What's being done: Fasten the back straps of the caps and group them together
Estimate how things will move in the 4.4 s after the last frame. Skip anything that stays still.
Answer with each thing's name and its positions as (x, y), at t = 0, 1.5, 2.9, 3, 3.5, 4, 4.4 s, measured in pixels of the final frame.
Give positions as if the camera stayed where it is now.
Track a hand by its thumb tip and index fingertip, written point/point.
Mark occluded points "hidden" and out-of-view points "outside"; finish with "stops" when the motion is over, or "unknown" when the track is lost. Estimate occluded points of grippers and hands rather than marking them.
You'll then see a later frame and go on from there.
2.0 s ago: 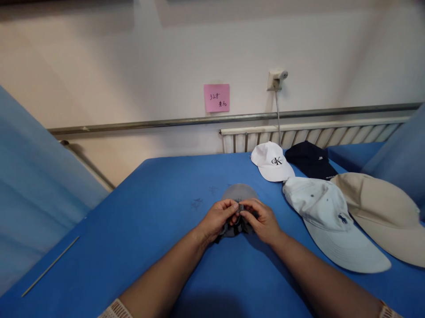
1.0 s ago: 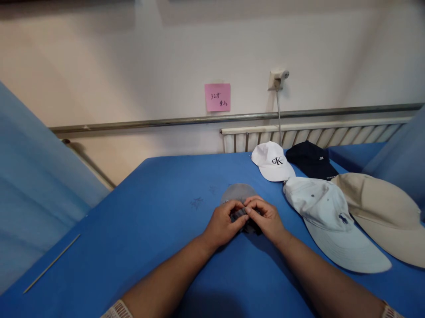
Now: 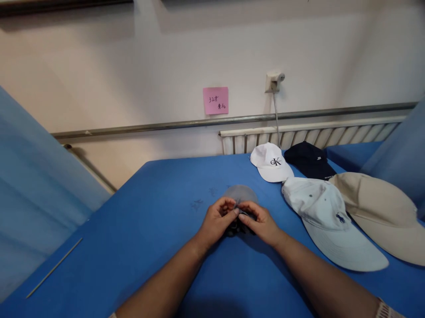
left hand: (241, 212)/(237, 208) (232, 206)/(237, 208) (238, 213)/(235, 218) (237, 213)/(236, 215) (239, 216)/(235, 214) (239, 216)/(235, 207) (240, 218)/(239, 212)
right hand: (240, 216)/(236, 209) (241, 216)/(240, 209) (239, 221)/(238, 213) (240, 220)/(239, 212) (239, 222)/(239, 212) (247, 213)/(245, 208) (240, 214)/(243, 216)

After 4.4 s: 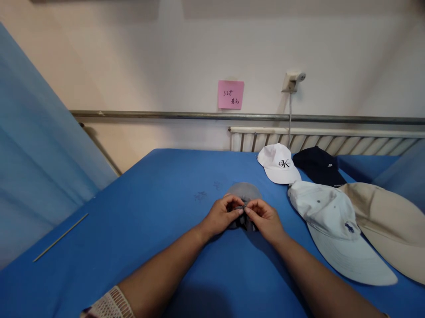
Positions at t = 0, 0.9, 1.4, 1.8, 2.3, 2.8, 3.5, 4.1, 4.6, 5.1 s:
left hand: (245, 212)/(243, 207) (245, 216)/(246, 211) (244, 216)/(248, 210) (243, 213)/(247, 209) (244, 213)/(248, 200) (247, 213)/(241, 214) (246, 213)/(241, 216) (244, 209)/(239, 215) (244, 207)/(240, 211) (245, 212)/(246, 203)
right hand: (245, 208)/(247, 211) (247, 205)/(251, 211) (248, 204)/(252, 211) (248, 204)/(253, 210) (247, 210)/(245, 199) (246, 213)/(243, 201) (248, 210)/(247, 214) (245, 217)/(245, 208) (245, 213)/(246, 206) (249, 210)/(250, 207)

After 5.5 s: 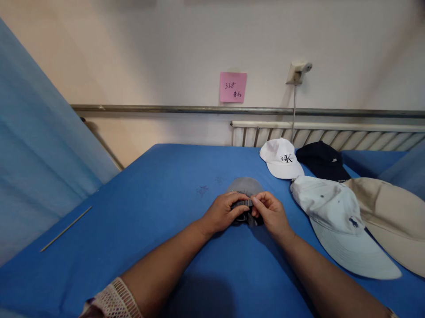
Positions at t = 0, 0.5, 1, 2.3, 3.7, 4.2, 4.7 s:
gray baseball cap: (245, 202) (245, 202) (243, 203) (240, 220) (242, 218) (238, 217) (233, 214)
left hand: (249, 208)/(252, 201) (247, 203)/(246, 199) (244, 199)/(241, 195) (239, 218)/(237, 214) (236, 216)/(240, 215) (226, 202)/(233, 200) (222, 193)/(230, 191)
right hand: (252, 198)/(255, 203) (249, 203)/(252, 205) (253, 205)/(252, 203) (251, 202)/(251, 199) (250, 206)/(246, 201) (251, 206)/(245, 192) (249, 204)/(250, 204)

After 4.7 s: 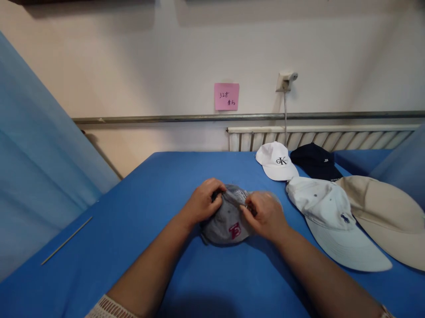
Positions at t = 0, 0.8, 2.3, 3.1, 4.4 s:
gray baseball cap: (231, 216) (232, 216) (232, 213) (237, 210) (263, 183)
left hand: (219, 197)/(227, 195) (223, 194)/(227, 188) (212, 186)/(214, 181) (223, 188)/(227, 187) (265, 157)/(268, 156)
right hand: (246, 206)/(246, 206) (243, 213)/(244, 210) (246, 212)/(249, 210) (264, 200)/(266, 196) (280, 215)/(280, 207)

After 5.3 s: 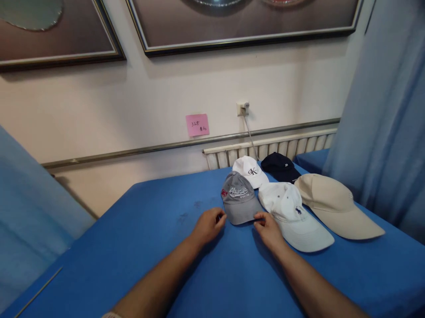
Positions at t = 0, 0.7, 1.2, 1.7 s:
left hand: (226, 216)/(226, 219) (223, 236)/(226, 237) stops
right hand: (257, 223)/(255, 217) (252, 231)/(250, 230) (250, 229)/(250, 229) (243, 237)/(244, 239)

